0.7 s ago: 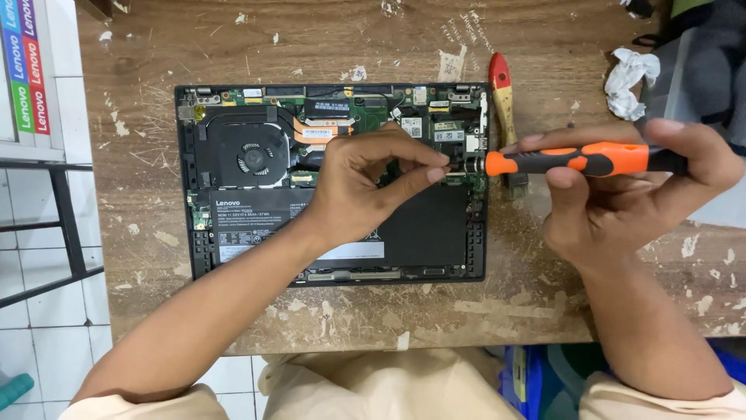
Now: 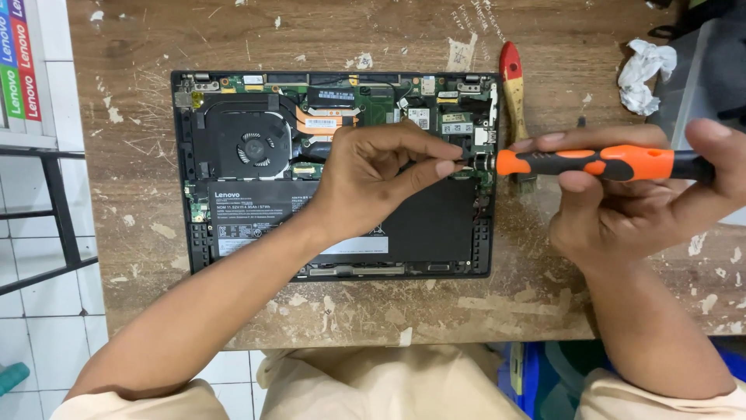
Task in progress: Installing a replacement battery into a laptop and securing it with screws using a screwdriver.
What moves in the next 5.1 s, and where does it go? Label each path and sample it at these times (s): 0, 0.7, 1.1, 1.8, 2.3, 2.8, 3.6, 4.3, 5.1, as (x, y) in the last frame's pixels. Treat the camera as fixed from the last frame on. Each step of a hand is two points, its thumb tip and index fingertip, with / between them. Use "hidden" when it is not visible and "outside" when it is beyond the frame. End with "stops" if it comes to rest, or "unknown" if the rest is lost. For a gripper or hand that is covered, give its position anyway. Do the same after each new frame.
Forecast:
orange and black screwdriver: (589, 163) (591, 166) (507, 152) (470, 168) (442, 174) (462, 181) (476, 159) (466, 161) (464, 159)
left hand: (448, 171)/(454, 153) (457, 190)/(463, 129) (415, 186)/(434, 133) (416, 186)/(433, 144) (453, 197)/(451, 132) (478, 176)/(493, 166) (486, 172)/(472, 174) (502, 186)/(468, 165) (505, 191)/(470, 167)
right hand: (573, 173)/(681, 134) (555, 167)/(683, 146) (486, 174)/(552, 139) (457, 184)/(491, 155) (444, 184)/(445, 163) (454, 174)/(460, 154) (454, 173)/(454, 149) (456, 159)/(460, 154) (450, 161)/(452, 152)

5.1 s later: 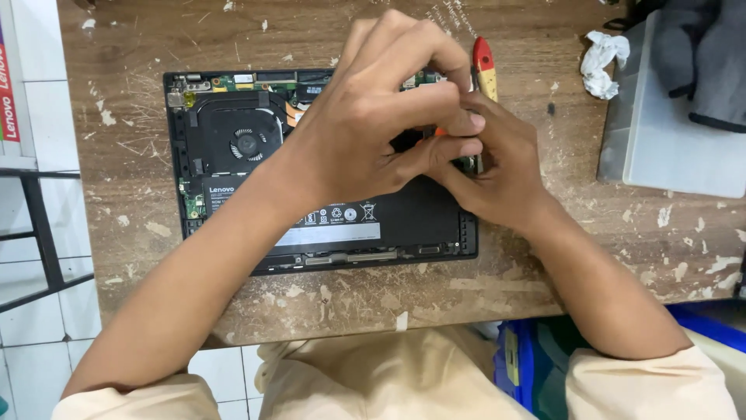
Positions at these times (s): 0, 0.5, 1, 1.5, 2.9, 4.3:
orange and black screwdriver: (444, 132) (442, 136) (446, 137) (445, 139) (464, 123) (441, 130)
left hand: (480, 147)/(449, 133) (483, 149)/(465, 134) (485, 140)/(455, 133) (489, 142)/(459, 138) (399, 106)/(410, 107) (491, 138)/(439, 128)
right hand: (432, 139)/(434, 131) (453, 140)/(457, 146) (454, 132)/(472, 149) (449, 129)/(471, 145) (430, 145)/(446, 110) (438, 132)/(454, 136)

